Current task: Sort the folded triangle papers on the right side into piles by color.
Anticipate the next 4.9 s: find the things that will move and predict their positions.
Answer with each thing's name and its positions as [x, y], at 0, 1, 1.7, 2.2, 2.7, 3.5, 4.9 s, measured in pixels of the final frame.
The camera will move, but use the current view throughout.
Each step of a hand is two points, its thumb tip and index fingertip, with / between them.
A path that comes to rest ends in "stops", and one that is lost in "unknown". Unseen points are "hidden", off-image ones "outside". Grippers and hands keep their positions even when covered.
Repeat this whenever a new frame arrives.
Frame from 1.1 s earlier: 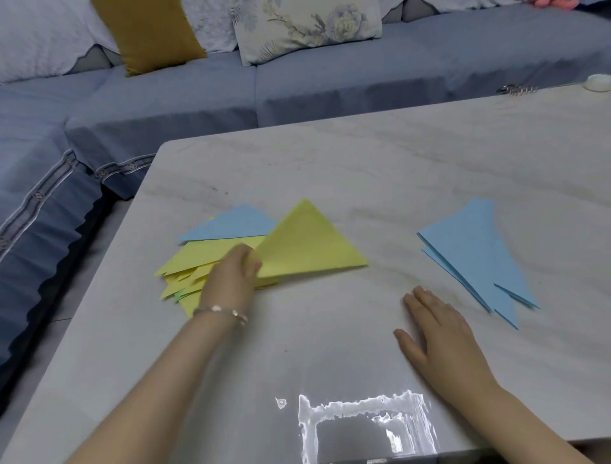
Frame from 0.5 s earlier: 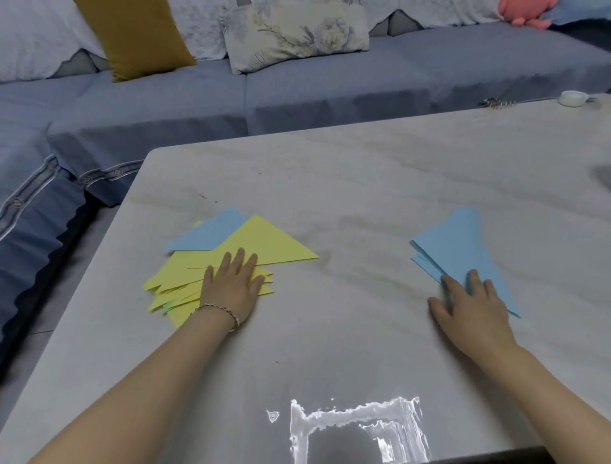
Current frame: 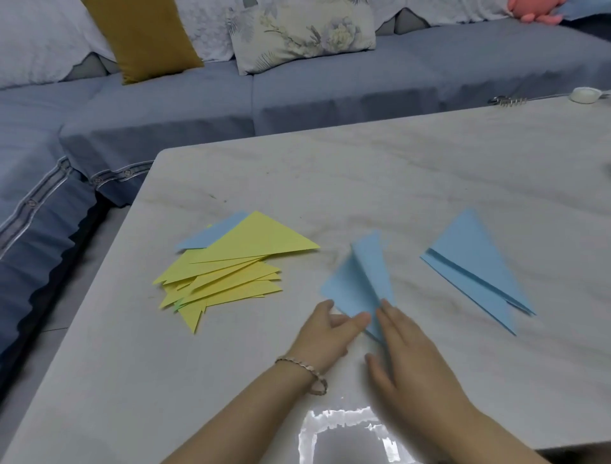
blue folded paper triangle: [363, 282] [335, 301] [333, 303] [333, 303] [333, 303] [333, 305] [305, 265]
blue folded paper triangle: [473, 253] [473, 253] [473, 253] [473, 253] [473, 253] [473, 253] [378, 284]
left hand: [370, 309]/[336, 297] [335, 353]/[336, 342] [326, 350]/[320, 335] [389, 356]/[378, 350] [310, 350]/[302, 333] [294, 322]/[279, 309] [346, 309]/[347, 262]
right hand: [371, 354]/[378, 323] [347, 346]/[352, 336] [385, 345]/[395, 328] [400, 342]/[413, 327] [401, 343]/[412, 327] [400, 341]/[410, 325] [389, 350]/[369, 298]

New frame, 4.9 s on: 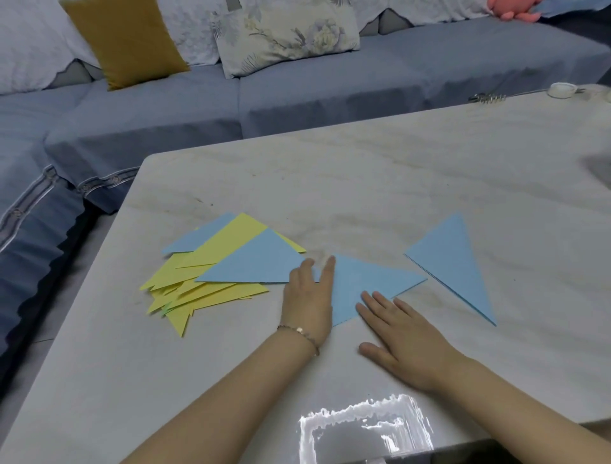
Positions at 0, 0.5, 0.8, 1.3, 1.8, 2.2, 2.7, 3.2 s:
blue folded paper triangle: [361, 281] [357, 284] [356, 288] [358, 266] [244, 250] [242, 255] stops
blue folded paper triangle: [454, 258] [454, 258] [464, 245] [467, 241] [354, 290] [336, 301] [349, 313] hidden
left hand: [331, 307]/[331, 261] [356, 334]/[350, 313] [319, 315]/[309, 320] [322, 296]/[316, 293] [207, 267]/[195, 241] [342, 340]/[336, 352] [327, 326]/[308, 300] unknown
right hand: [370, 345]/[353, 295] [429, 312]/[419, 268] [436, 284]/[437, 286] [462, 272]/[463, 258] [357, 305]/[358, 293] [344, 331]/[349, 326] [405, 342]/[416, 328] unknown

